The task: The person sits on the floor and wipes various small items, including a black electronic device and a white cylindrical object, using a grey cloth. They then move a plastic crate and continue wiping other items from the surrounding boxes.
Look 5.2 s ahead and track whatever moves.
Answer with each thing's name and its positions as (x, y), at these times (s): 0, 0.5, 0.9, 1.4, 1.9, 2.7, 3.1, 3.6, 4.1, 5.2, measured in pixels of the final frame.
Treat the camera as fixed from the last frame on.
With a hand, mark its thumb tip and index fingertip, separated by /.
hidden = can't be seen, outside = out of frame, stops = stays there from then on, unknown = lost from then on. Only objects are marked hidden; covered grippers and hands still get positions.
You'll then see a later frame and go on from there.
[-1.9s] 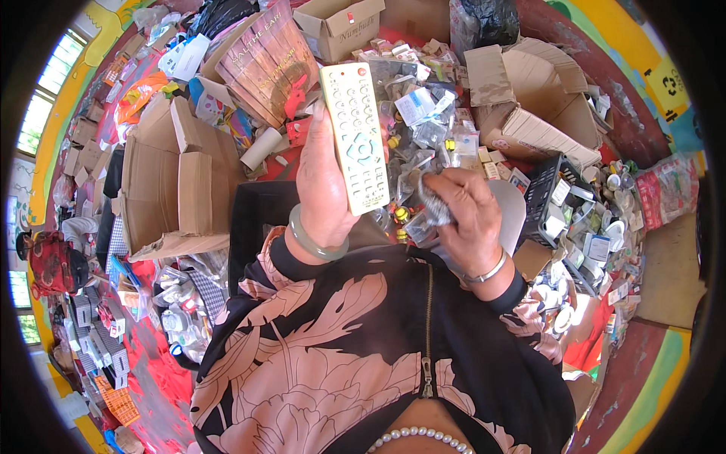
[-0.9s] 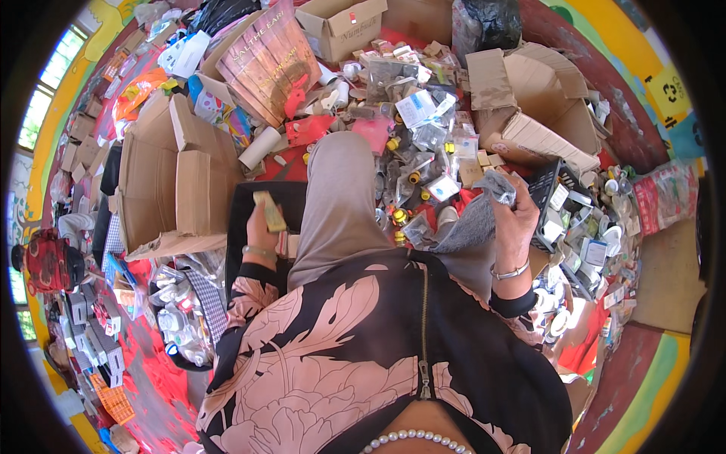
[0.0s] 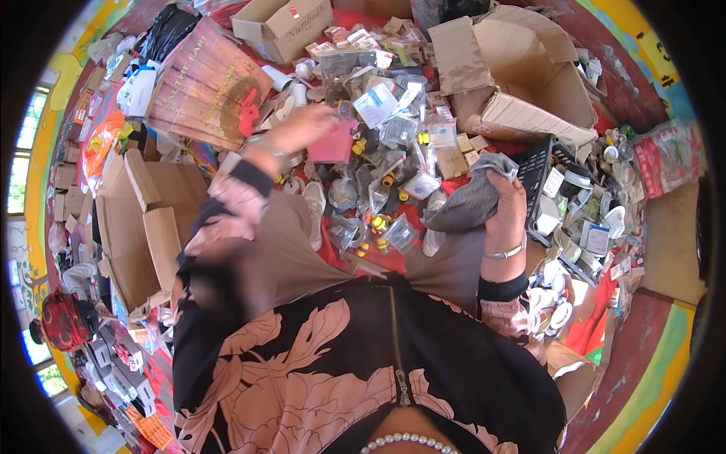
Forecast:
grey cloth: (472, 197) (474, 198) (472, 193) (487, 183) (526, 192) (486, 181) (434, 188) (442, 216) (357, 264) (381, 190)
black battery charger: hidden hidden hidden (379, 153) (383, 188) (375, 206) (395, 244) (384, 221) (347, 218) (364, 247)
left hand: (337, 122)/(335, 117) (379, 151)/(367, 138) (367, 151)/(366, 154) (339, 159)/(365, 151) (366, 218)/(376, 181) (355, 247)/(351, 202) (376, 266)/(388, 235) (347, 245)/(359, 204) (320, 201)/(356, 183) (348, 227)/(368, 193)
right hand: (490, 174)/(491, 161) (486, 185)/(486, 171) (485, 175)/(485, 164) (532, 177)/(519, 160) (519, 226)/(518, 183) (528, 171)/(500, 152) (425, 192)/(433, 173) (487, 193)/(451, 167) (361, 277)/(339, 270) (404, 202)/(401, 162)

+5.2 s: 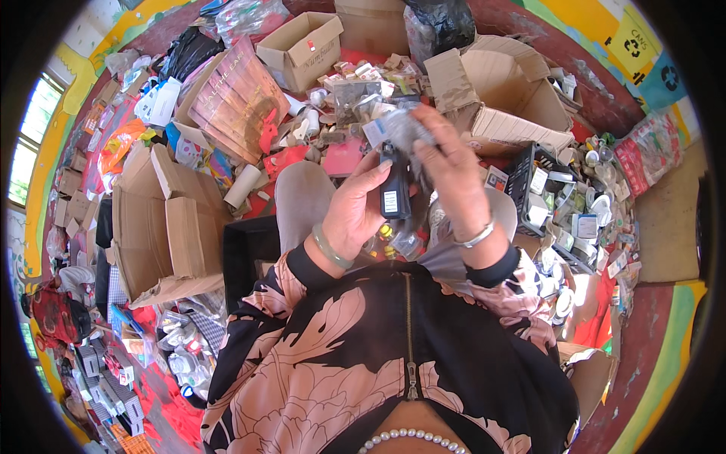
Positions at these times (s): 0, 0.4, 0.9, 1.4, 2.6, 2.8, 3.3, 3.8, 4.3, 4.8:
grey cloth: (406, 136) (376, 143) (371, 170) (355, 195) (457, 188) (408, 187) (437, 195) (395, 174) (419, 187) (412, 194)
black battery charger: (394, 185) (381, 187) (379, 207) (353, 157) (350, 179) (382, 211) (391, 204) (372, 188) (355, 183) (363, 190)
left hand: (383, 163)/(395, 146) (362, 162)/(375, 144) (365, 166)/(383, 147) (333, 147)/(358, 138) (345, 176)/(372, 126) (376, 196)/(410, 178) (388, 185)/(424, 177) (353, 153)/(394, 143) (328, 150)/(387, 131) (339, 159)/(391, 141)
right hand: (422, 144)/(418, 116) (390, 160)/(385, 139) (396, 191)/(384, 172) (380, 215)/(364, 202) (487, 158)/(470, 133) (398, 191)/(399, 144) (470, 141)/(456, 136) (408, 197)/(399, 167) (430, 205)/(414, 180) (391, 213)/(404, 156)

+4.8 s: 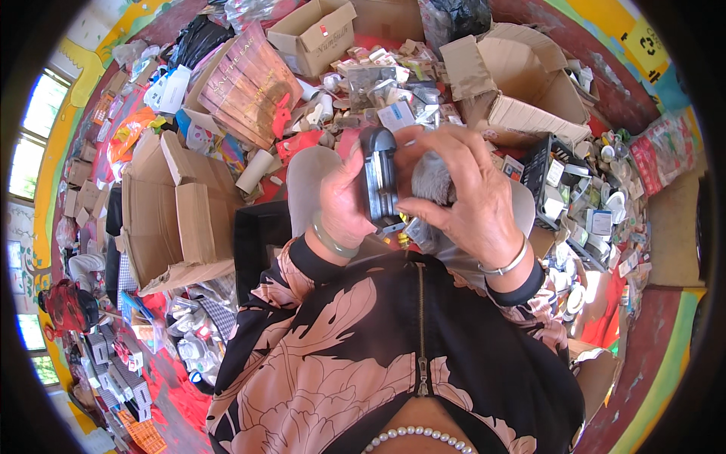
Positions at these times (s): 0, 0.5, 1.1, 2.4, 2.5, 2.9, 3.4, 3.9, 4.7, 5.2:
grey cloth: (432, 182) (434, 201) (456, 185) (483, 202) (447, 226) (447, 226) (464, 202) (456, 205) (449, 207) (436, 152)
black battery charger: (380, 176) (403, 192) (427, 177) (465, 187) (463, 180) (468, 180) (441, 182) (433, 180) (428, 174) (411, 176)
left hand: (356, 143)/(409, 125) (377, 161)/(416, 150) (413, 179)/(437, 176) (449, 190)/(457, 175) (431, 169)/(450, 167) (446, 203)/(447, 152) (418, 175)/(436, 172) (407, 173)/(426, 178) (400, 168)/(425, 174) (390, 160)/(421, 152)
right hand: (410, 201)/(425, 141) (418, 194)/(417, 139) (444, 162)/(454, 132) (454, 209)/(500, 149) (470, 195)/(481, 149) (472, 176)/(457, 167) (453, 178)/(477, 155) (439, 184)/(466, 146) (438, 181)/(459, 141) (462, 175)/(456, 150)

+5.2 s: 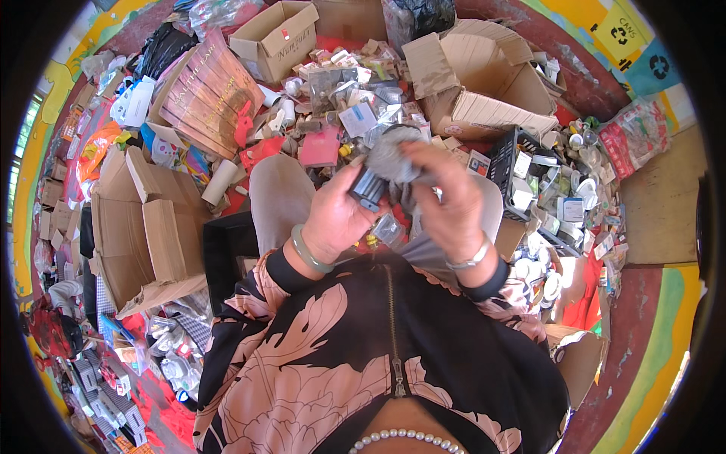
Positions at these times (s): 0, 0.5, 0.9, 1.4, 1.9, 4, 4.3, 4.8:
grey cloth: (396, 155) (366, 188) (437, 164) (425, 200) (375, 155) (396, 196) (393, 214) (417, 151)
black battery charger: (372, 182) (378, 142) (352, 141) (348, 141) hidden (360, 162) (356, 168) (346, 169)
left hand: (350, 166)/(381, 156) (339, 154)/(370, 137) (317, 147)/(351, 144) (349, 169)/(343, 133) (373, 184)/(383, 168) (330, 141)/(359, 133) (339, 168)/(358, 147) (318, 146)/(354, 141)
right hand: (424, 177)/(415, 153) (404, 197)/(389, 183) (454, 171)/(448, 147) (474, 145)/(468, 129) (387, 171)/(389, 134) (399, 170)/(388, 172) (380, 193)/(371, 190) (431, 141)/(443, 117)

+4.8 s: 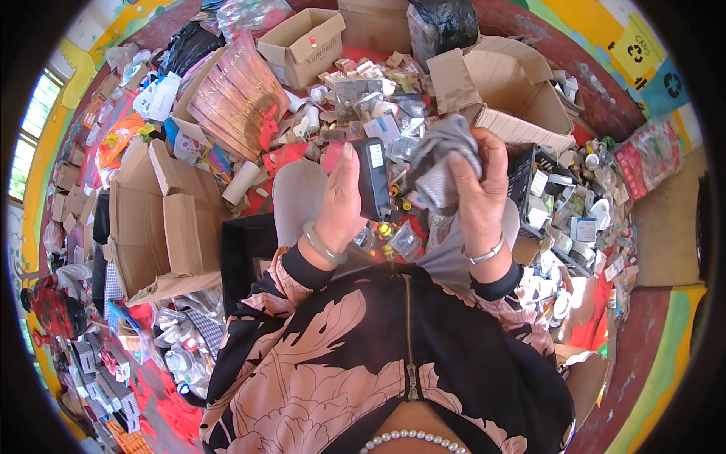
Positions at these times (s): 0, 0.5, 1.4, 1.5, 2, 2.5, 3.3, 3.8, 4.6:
grey cloth: (441, 165) (383, 201) (346, 262) (372, 255) (382, 208) (393, 179) (409, 215) (444, 193) (429, 184)
black battery charger: (372, 178) (374, 171) (336, 155) (334, 154) (364, 170) (375, 199) (257, 188) hidden hidden
left hand: (348, 154)/(380, 151) (352, 149)/(389, 164) (306, 125)/(345, 135) (303, 122)/(347, 130) (340, 145)/(370, 151) (397, 231)/(383, 182) (233, 175)/(255, 169) (246, 250)/(252, 253) (330, 139)/(334, 130)
right hand: (455, 155)/(467, 133) (402, 212)/(381, 203) (373, 263)/(357, 261) (387, 247)/(370, 237) (405, 220)/(378, 211) (427, 203)/(399, 186) (419, 196)/(405, 177) (457, 172)/(452, 157) (440, 181)/(430, 171)

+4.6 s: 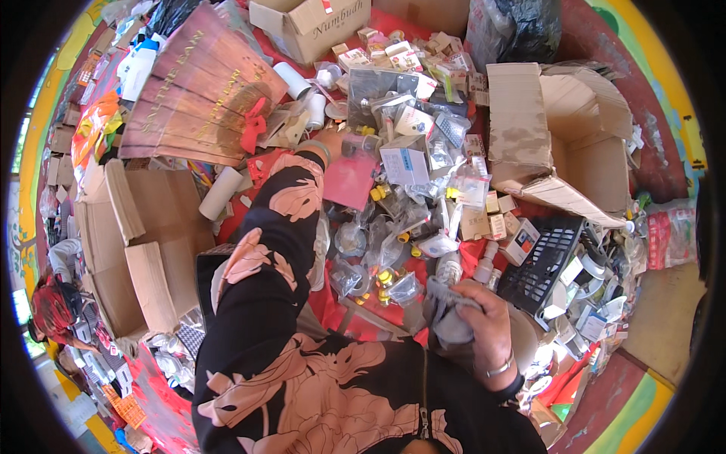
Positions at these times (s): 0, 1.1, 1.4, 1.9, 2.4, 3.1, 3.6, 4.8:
grey cloth: (448, 313) (468, 308) (452, 322) (476, 388) (480, 441) (450, 427) (405, 419) (451, 413)
black battery charger: hidden (401, 297) (341, 367) (354, 353) (378, 435) (355, 397) (359, 398) (403, 391)
clear plastic bag: hidden (398, 291) (339, 361) (349, 349) (381, 435) (355, 399) (368, 386) (425, 392)
left hand: (336, 146)/(344, 132) (378, 286)/(431, 251) (315, 364)/(366, 333) (335, 350)/(374, 329) (395, 433)/(402, 438) (357, 411)/(384, 379) (367, 421)/(389, 371) (362, 405)/(372, 380)
right hand: (463, 313)/(455, 292) (484, 287)/(485, 267) (467, 309)/(466, 285) (496, 407)/(530, 356) outside/(532, 427) (499, 416)/(484, 408) (409, 400)/(400, 371) (487, 385)/(487, 386)

